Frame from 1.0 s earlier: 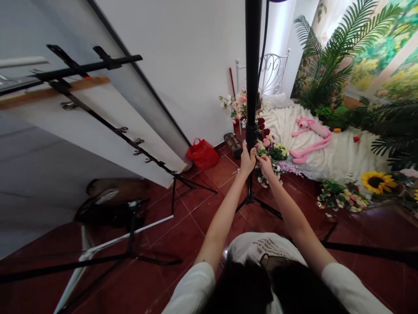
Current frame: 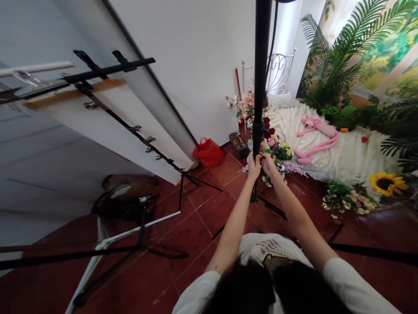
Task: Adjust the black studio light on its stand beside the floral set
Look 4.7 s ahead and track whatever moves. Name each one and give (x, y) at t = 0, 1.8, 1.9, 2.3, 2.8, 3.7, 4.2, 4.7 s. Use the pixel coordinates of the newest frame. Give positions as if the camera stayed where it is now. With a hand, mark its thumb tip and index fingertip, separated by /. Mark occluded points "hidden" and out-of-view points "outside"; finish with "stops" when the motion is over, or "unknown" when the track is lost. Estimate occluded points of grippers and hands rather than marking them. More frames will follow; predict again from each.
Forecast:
black round studio light on stand: (258, 118) (258, 115) (258, 115) (287, 173) stops
black red-striped studio light on stand: (389, 256) (389, 256) (389, 256) (389, 256) (389, 256) outside outside outside
left hand: (258, 154)/(259, 155) (259, 155)/(259, 155) (259, 155)/(259, 155) (261, 167)/(257, 162) (379, 223)/(378, 224) outside outside outside
right hand: (262, 154)/(262, 154) (270, 175)/(268, 172) (277, 189)/(273, 186) (327, 221)/(323, 217) (381, 268)/(376, 264) outside outside outside

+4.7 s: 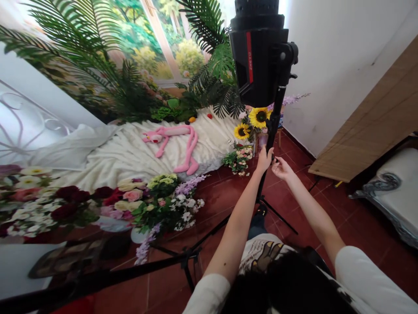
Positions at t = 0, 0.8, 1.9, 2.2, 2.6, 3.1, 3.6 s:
black red-striped studio light on stand: (275, 118) (275, 121) (274, 125) (273, 128) (274, 129) stops
left hand: (273, 148)/(271, 148) (273, 150)/(271, 149) (271, 150)/(269, 144) (273, 154)/(268, 146) (275, 156)/(269, 147) (275, 152)/(270, 148) (274, 152)/(270, 149)
right hand: (273, 158)/(276, 159) (274, 159)/(274, 156) (263, 142)/(271, 132) (261, 143)/(268, 135) (263, 152)/(269, 140) (275, 171)/(273, 168) (276, 165)/(274, 159)

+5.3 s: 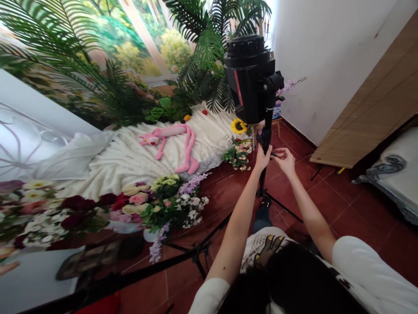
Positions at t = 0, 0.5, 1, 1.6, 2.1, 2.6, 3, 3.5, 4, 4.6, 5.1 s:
black round studio light on stand: (95, 290) (95, 290) (95, 290) (95, 290) hidden outside hidden hidden hidden hidden outside
black red-striped studio light on stand: (268, 125) (269, 126) (268, 133) (216, 226) stops
left hand: (272, 145)/(267, 141) (271, 148)/(267, 143) (222, 195)/(223, 193) (106, 285)/(114, 290) (51, 304)/(77, 283) (51, 306)/(75, 283) (49, 306)/(76, 284) (56, 300)/(76, 281) (53, 303)/(77, 282) unknown
right hand: (270, 156)/(276, 151) (270, 155)/(276, 153) (272, 154)/(280, 153) (195, 202)/(205, 195) (78, 272)/(109, 266) (65, 286)/(93, 268) (80, 283)/(89, 274) (88, 276)/(93, 267) outside outside outside/(63, 306)

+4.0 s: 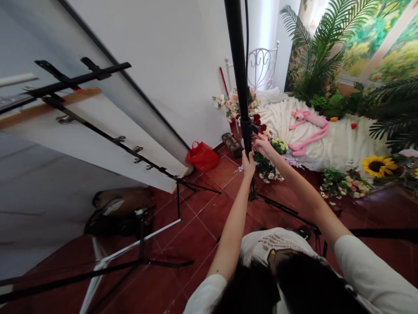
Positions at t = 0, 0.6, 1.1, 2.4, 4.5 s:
right hand: (250, 140)/(251, 136) (240, 138)/(243, 144) (239, 153)/(246, 154) (247, 161)/(250, 148) unknown

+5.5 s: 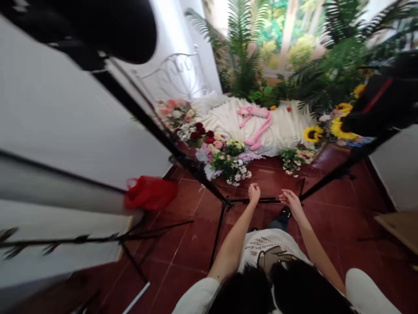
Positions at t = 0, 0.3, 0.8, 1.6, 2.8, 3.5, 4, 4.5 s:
black red-striped studio light on stand: (366, 148) (366, 148) (371, 142) (372, 142) (367, 142) (371, 135) (381, 129) (385, 127)
left hand: (256, 187)/(257, 185) (297, 172)/(298, 172) (353, 166)/(349, 163) (351, 166)/(348, 164) (352, 165)/(348, 163) (357, 161)/(348, 161) (367, 154)/(358, 156) (364, 155)/(357, 158)
right hand: (284, 193)/(283, 191) (313, 199)/(311, 198) (358, 180)/(355, 190) (352, 171)/(353, 181) (331, 169)/(334, 170) (331, 168)/(334, 165) (337, 176)/(347, 177) (353, 170)/(350, 184)

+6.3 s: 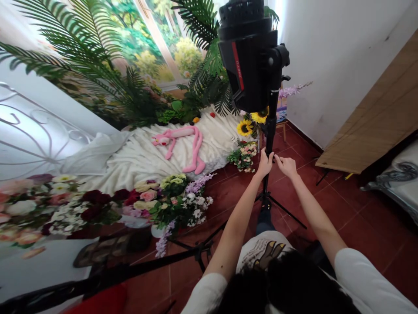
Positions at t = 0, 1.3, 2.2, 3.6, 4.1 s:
black round studio light on stand: (95, 279) (95, 279) outside outside outside
black red-striped studio light on stand: (272, 115) (238, 200) stops
left hand: (273, 151)/(269, 147) (156, 237)/(167, 233) (66, 290)/(74, 277) (90, 273)/(79, 273) (91, 273)/(81, 272)
right hand: (275, 156)/(277, 164) (239, 183)/(245, 191) (124, 253)/(154, 246) (81, 271)/(97, 263) (59, 252)/(83, 251)

